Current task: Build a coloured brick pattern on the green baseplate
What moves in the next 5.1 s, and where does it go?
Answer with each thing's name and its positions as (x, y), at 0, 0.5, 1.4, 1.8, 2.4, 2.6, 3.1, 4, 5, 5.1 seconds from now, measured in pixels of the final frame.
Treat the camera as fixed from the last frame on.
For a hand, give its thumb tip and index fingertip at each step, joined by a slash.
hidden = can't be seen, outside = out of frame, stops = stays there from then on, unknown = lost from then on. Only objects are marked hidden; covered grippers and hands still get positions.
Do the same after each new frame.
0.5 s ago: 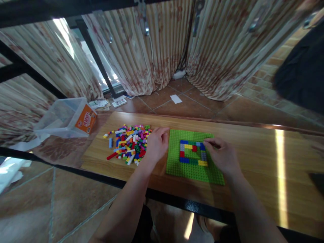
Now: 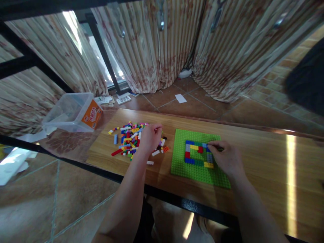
small orange brick: (165, 148) (165, 148) (165, 148) (165, 148) (165, 148) (166, 143) (192, 147) (205, 149) stops
left hand: (159, 129)/(163, 128) (174, 137)/(178, 137) (176, 138)/(179, 136) (155, 131)/(160, 130) (164, 150)/(167, 151) (167, 146)/(171, 147) (192, 145)/(194, 139) (189, 146)/(191, 144) stops
right hand: (209, 145)/(207, 145) (208, 145)/(206, 145) (208, 146)/(206, 145) (212, 144)/(209, 142) (214, 143)/(211, 142) (216, 141)/(213, 140) (193, 153)/(191, 145) (205, 151)/(203, 148) (205, 144)/(210, 144) (205, 145)/(209, 145)

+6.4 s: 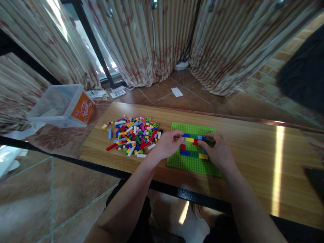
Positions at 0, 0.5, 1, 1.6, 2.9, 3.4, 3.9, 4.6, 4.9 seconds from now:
left hand: (183, 138)/(185, 136) (177, 135)/(180, 132) (148, 135)/(150, 132) (133, 143)/(138, 137) (195, 146)/(196, 144) (193, 149)/(197, 144) (195, 148)/(197, 144) (197, 147)/(196, 150) (197, 148)/(195, 152)
right hand: (200, 140)/(204, 137) (199, 140)/(204, 137) (207, 138)/(207, 137) (204, 137)/(205, 137) (199, 145)/(194, 141) (200, 150)/(196, 144) (208, 144)/(206, 143) (204, 145)/(204, 147) (204, 145)/(203, 146)

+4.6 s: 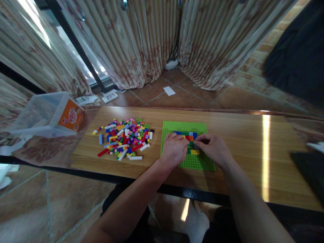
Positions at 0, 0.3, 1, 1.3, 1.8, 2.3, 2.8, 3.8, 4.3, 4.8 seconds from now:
lime green brick: (147, 126) (147, 126) (147, 126) (147, 126) (147, 126) (147, 126) (157, 129) (185, 139) (190, 141) (189, 146)
left hand: (188, 144)/(188, 147) (188, 144)/(187, 149) (187, 145)/(189, 147) (183, 141)/(186, 141) (187, 145)/(188, 145) (188, 148)/(188, 142) (150, 127)/(149, 121) (186, 140)/(187, 134) (182, 137)/(184, 133) (184, 145)/(188, 141)
right hand: (195, 141)/(195, 143) (195, 141)/(195, 142) (196, 140)/(195, 142) (194, 139)/(195, 141) (195, 140)/(194, 142) (194, 140)/(195, 142) (195, 138)/(195, 140) (188, 142)/(186, 137) (192, 143)/(190, 143) (192, 148)/(190, 148)

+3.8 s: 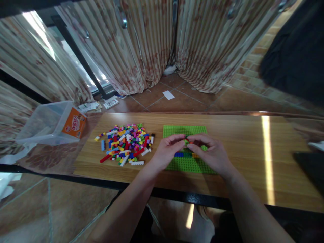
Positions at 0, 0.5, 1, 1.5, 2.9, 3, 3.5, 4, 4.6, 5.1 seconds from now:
lime green brick: (186, 142) (191, 145) (191, 149) (190, 150) (191, 149) (191, 149) (191, 149) (191, 149) hidden hidden
left hand: (186, 143)/(187, 137) (183, 140)/(185, 137) (185, 148)/(189, 145) (186, 149)/(191, 145) (185, 154)/(193, 145) (185, 154)/(193, 144) (187, 155)/(193, 145) (186, 154)/(192, 145) (188, 156)/(194, 152) (188, 158)/(191, 153)
right hand: (189, 145)/(187, 141) (193, 147)/(191, 146) (193, 152)/(191, 151) (194, 149)/(192, 150) (195, 151)/(192, 150) (196, 150)/(191, 150) (195, 150)/(191, 151) (194, 151)/(191, 150) (197, 148)/(196, 147) (196, 148)/(195, 148)

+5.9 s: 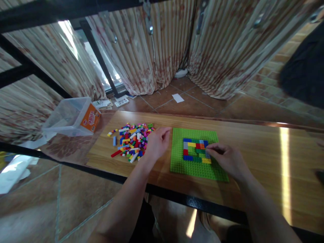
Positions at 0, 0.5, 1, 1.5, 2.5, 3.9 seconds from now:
left hand: (169, 133)/(173, 131) (141, 130)/(147, 126) (140, 131)/(146, 125) (155, 142)/(161, 138) (155, 143)/(161, 142) (176, 132)/(177, 127)
right hand: (206, 149)/(205, 150) (206, 148)/(206, 149) (206, 148)/(206, 149) (206, 148)/(206, 149) (206, 147)/(205, 149) (187, 149)/(186, 145)

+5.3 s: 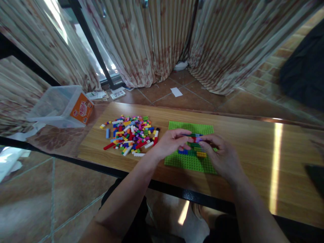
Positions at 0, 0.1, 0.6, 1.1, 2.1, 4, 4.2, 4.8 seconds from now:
small purple brick: (198, 139) (202, 139) (192, 143) (190, 141) (190, 142) stops
left hand: (191, 138)/(192, 134) (182, 132)/(184, 128) (182, 138)/(187, 134) (182, 139)/(187, 136) (185, 145)/(190, 142) (124, 126)/(130, 120) (124, 128)/(129, 122) (157, 127)/(162, 124)
right hand: (200, 142)/(197, 141) (204, 141)/(202, 140) (193, 144)/(191, 145) (190, 143)/(188, 143) (196, 143)/(190, 143) unknown

